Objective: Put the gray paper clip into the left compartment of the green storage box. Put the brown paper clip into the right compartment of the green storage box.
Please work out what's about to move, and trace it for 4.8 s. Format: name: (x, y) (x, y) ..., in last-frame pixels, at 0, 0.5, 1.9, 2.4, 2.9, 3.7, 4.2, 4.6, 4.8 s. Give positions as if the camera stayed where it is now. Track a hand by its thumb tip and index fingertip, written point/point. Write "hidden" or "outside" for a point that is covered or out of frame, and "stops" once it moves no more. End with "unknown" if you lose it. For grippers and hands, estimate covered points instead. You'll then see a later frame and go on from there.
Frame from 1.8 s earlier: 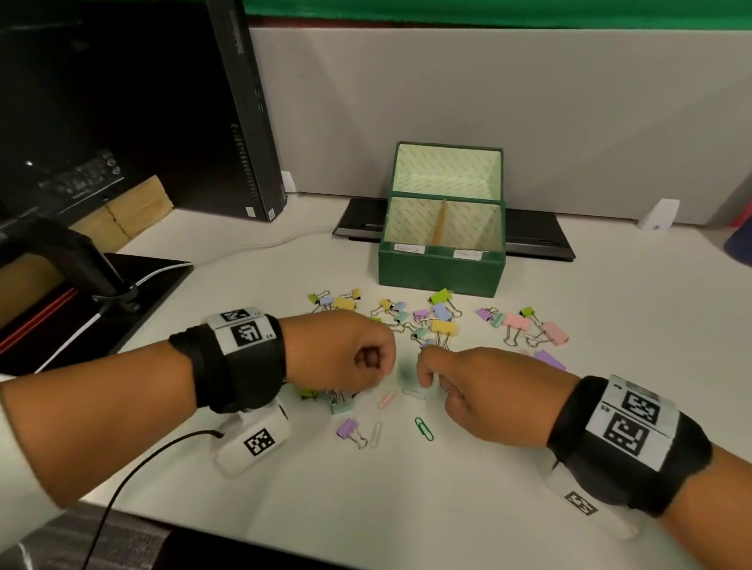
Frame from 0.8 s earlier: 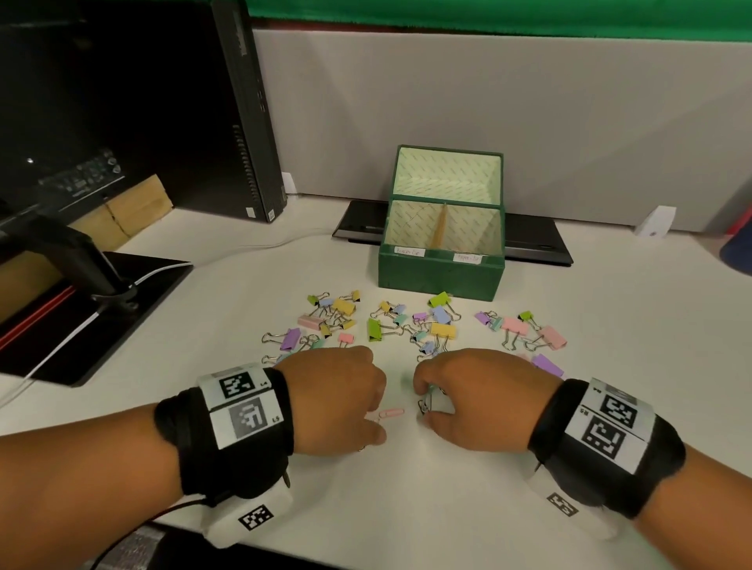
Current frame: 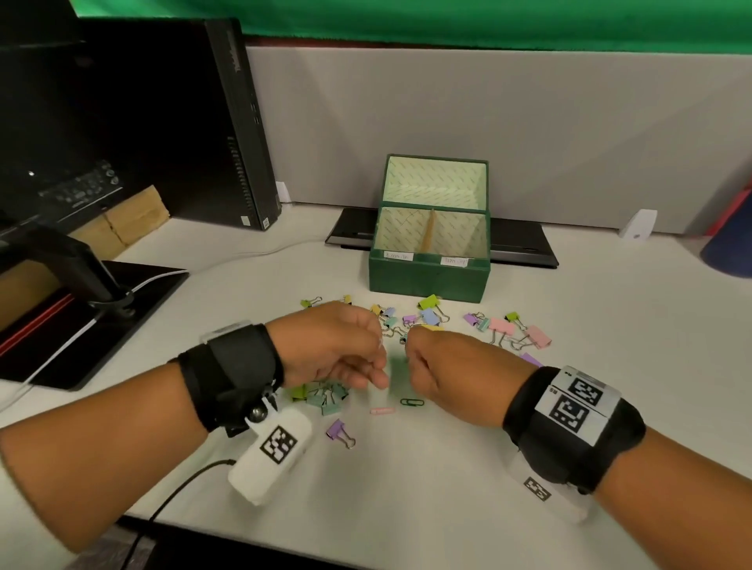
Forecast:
left hand: (383, 359)/(379, 355) (385, 410)/(374, 393) (358, 346)/(376, 342) (361, 435)/(357, 432) (348, 450)/(368, 422) (332, 393)/(343, 372) (355, 392)/(348, 380) (364, 403)/(363, 389) (367, 398)/(365, 386)
right hand: (409, 363)/(419, 369) (412, 393)/(421, 393) (512, 356)/(505, 357) (541, 391)/(515, 387) (505, 357)/(488, 344) (485, 347)/(497, 347) (454, 392)/(428, 386) (434, 372)/(432, 372) (418, 262)/(416, 272)

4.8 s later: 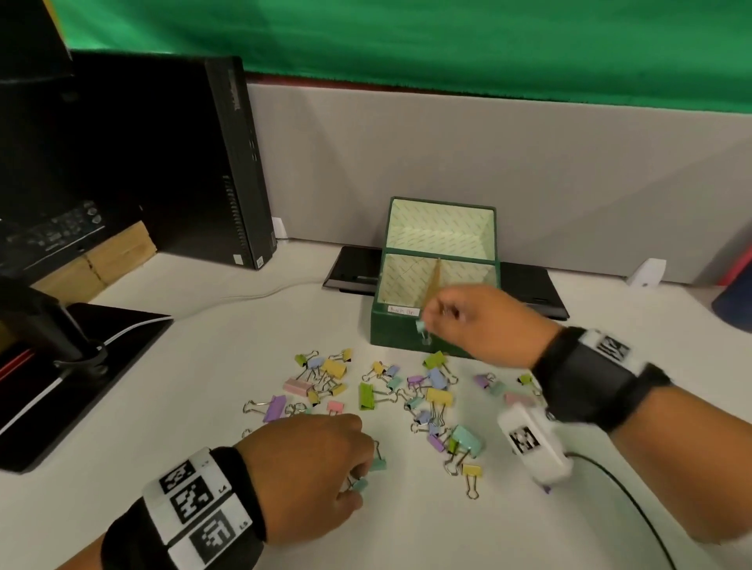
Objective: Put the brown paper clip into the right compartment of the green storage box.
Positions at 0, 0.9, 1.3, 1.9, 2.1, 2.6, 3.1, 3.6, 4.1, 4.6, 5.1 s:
large purple binder clip: (549, 477) (549, 477) (549, 477) (549, 477) (549, 477) (549, 477) (549, 477) (549, 477) (548, 473) (538, 451) (549, 447)
large purple binder clip: (275, 408) (275, 408) (275, 408) (275, 408) (275, 408) (275, 408) (275, 408) (275, 408) (275, 408) (300, 412) (295, 406)
small teal binder clip: hidden (379, 466) (380, 466) (325, 491) stops
small yellow binder clip: (472, 470) (472, 470) (472, 470) (474, 478) (474, 481) (464, 437) hidden hidden hidden hidden hidden
large lime binder clip: (293, 473) (293, 473) (293, 473) (293, 473) (293, 473) (316, 447) hidden hidden hidden hidden hidden
left hand: (371, 491)/(367, 472) (420, 280)/(422, 278) (386, 481)/(397, 447) (291, 417)/(288, 406) (294, 435)/(314, 432) (313, 464)/(332, 454) (388, 266)/(386, 281) (332, 345)/(336, 339) (271, 440)/(279, 414) (290, 415)/(296, 391) (290, 422)/(304, 387)
right hand: (428, 327)/(426, 338) (499, 449)/(480, 441) (471, 448)/(431, 423) (471, 470)/(448, 452) (478, 495)/(448, 471) (456, 450)/(447, 434) (418, 259)/(418, 268) (505, 382)/(507, 392) (536, 490)/(532, 480) (555, 420)/(559, 431) (533, 465)/(523, 445)

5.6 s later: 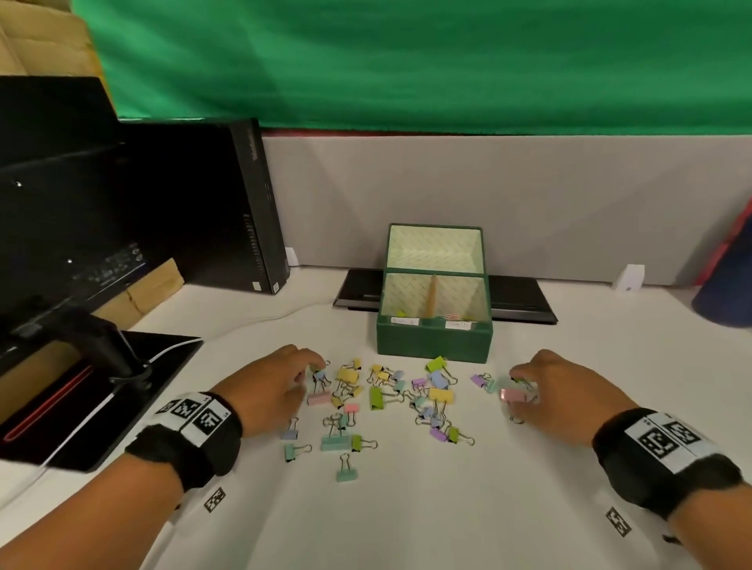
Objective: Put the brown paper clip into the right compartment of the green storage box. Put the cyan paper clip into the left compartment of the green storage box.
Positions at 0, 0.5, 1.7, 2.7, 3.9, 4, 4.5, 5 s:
large pink binder clip: (513, 395) (477, 323) hidden hidden hidden hidden hidden hidden
left hand: (307, 382)/(324, 371) (329, 413)/(323, 401) (425, 291)/(421, 256) (325, 361)/(327, 353) (340, 356)/(327, 357) (340, 354)/(329, 355) (417, 290)/(419, 279) (363, 362)/(363, 357)
right hand: (506, 398)/(510, 380) (470, 341)/(469, 334) (516, 376)/(514, 363) (481, 375)/(505, 379) (419, 283)/(405, 270) (439, 284)/(427, 279) (476, 378)/(462, 378) (414, 374)/(408, 365)

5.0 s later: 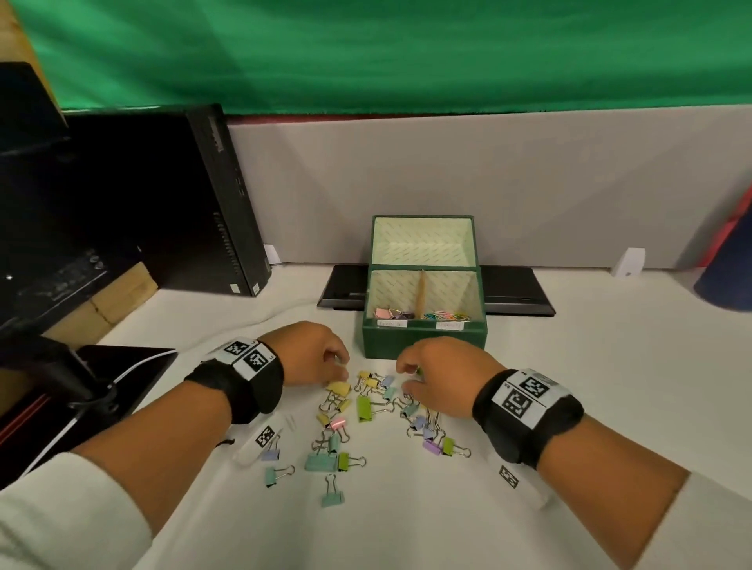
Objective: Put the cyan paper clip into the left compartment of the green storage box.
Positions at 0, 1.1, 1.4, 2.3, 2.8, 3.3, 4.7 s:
large lime binder clip: (364, 408) (364, 408) (364, 408) (364, 408) (364, 408) (359, 423) (293, 365)
left hand: (349, 369)/(349, 363) (364, 373)/(350, 373) (350, 352)/(363, 361) (359, 339)/(357, 340) (382, 296)/(395, 264) (368, 427)/(375, 396) (317, 389)/(309, 378)
right hand: (403, 382)/(398, 371) (395, 394)/(393, 397) (397, 375)/(396, 374) (384, 359)/(387, 347) (405, 290)/(408, 281) (425, 408)/(405, 398) (437, 378)/(436, 384)

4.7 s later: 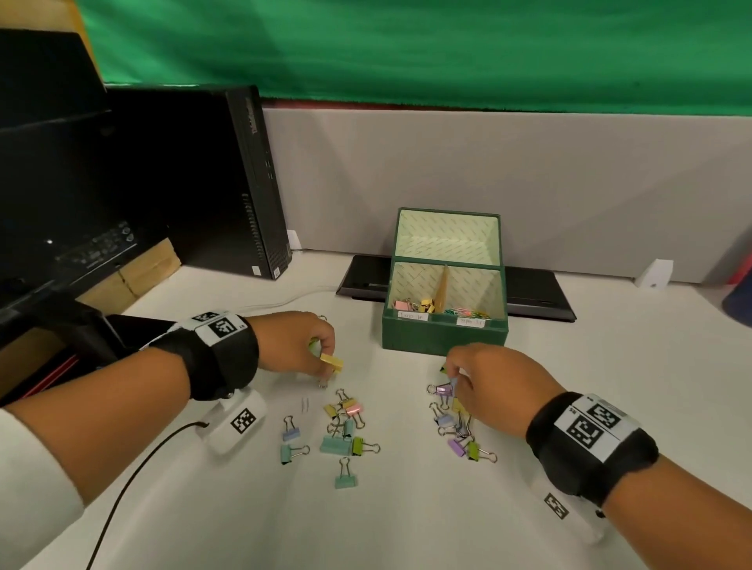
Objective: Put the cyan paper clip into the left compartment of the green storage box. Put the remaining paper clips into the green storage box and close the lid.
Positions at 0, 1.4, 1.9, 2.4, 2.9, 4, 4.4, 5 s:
small teal binder clip: (287, 454) (287, 454) (287, 454) (287, 454) (291, 433) hidden hidden hidden
left hand: (336, 374)/(328, 363) (292, 392)/(311, 379) (294, 402)/(303, 396) (303, 438)/(290, 432) (305, 434)/(299, 428) (411, 280)/(426, 278) (410, 318)/(419, 301) (369, 429)/(368, 424)
right hand: (456, 373)/(454, 379) (411, 289)/(413, 265) (359, 407)/(323, 410) (375, 391)/(368, 390) (340, 427)/(362, 415) (552, 397)/(545, 394) (519, 415)/(518, 419) (473, 446)/(452, 439)

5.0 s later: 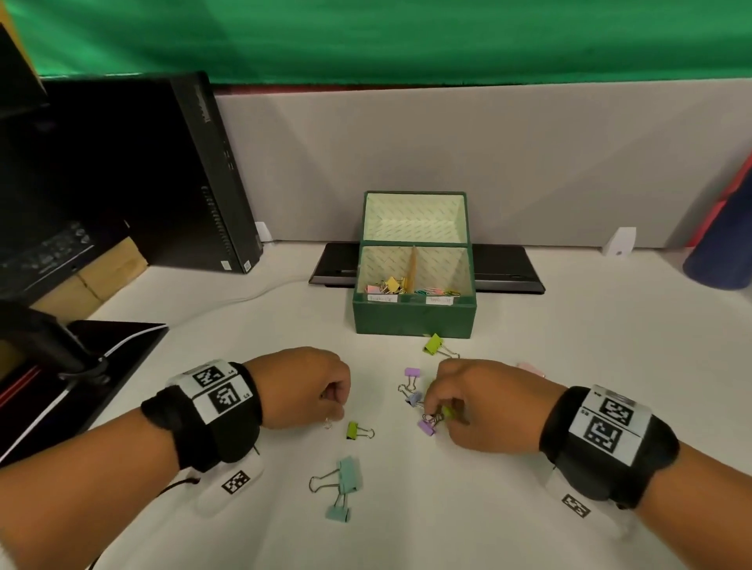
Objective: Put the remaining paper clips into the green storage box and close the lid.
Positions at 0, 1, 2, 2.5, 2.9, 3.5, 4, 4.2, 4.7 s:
small teal binder clip: (338, 512) (338, 512) (338, 512) (340, 512) (392, 454) hidden hidden hidden hidden
large teal binder clip: (349, 475) (349, 475) (349, 475) (334, 495) (384, 434) hidden hidden hidden hidden
left hand: (343, 412)/(342, 407) (383, 274)/(380, 278) (324, 369)/(349, 368) (337, 519)/(366, 496) (371, 440)/(373, 422) (374, 259)/(373, 262) (331, 276)/(345, 267) (281, 382)/(301, 371) (320, 349)/(319, 355)
right hand: (444, 420)/(424, 415) (403, 261)/(400, 264) (423, 367)/(419, 367) (407, 395)/(416, 382) (388, 336)/(391, 331) (410, 250)/(405, 254) (434, 264)/(411, 250) (493, 316)/(477, 309) (525, 376)/(503, 359)

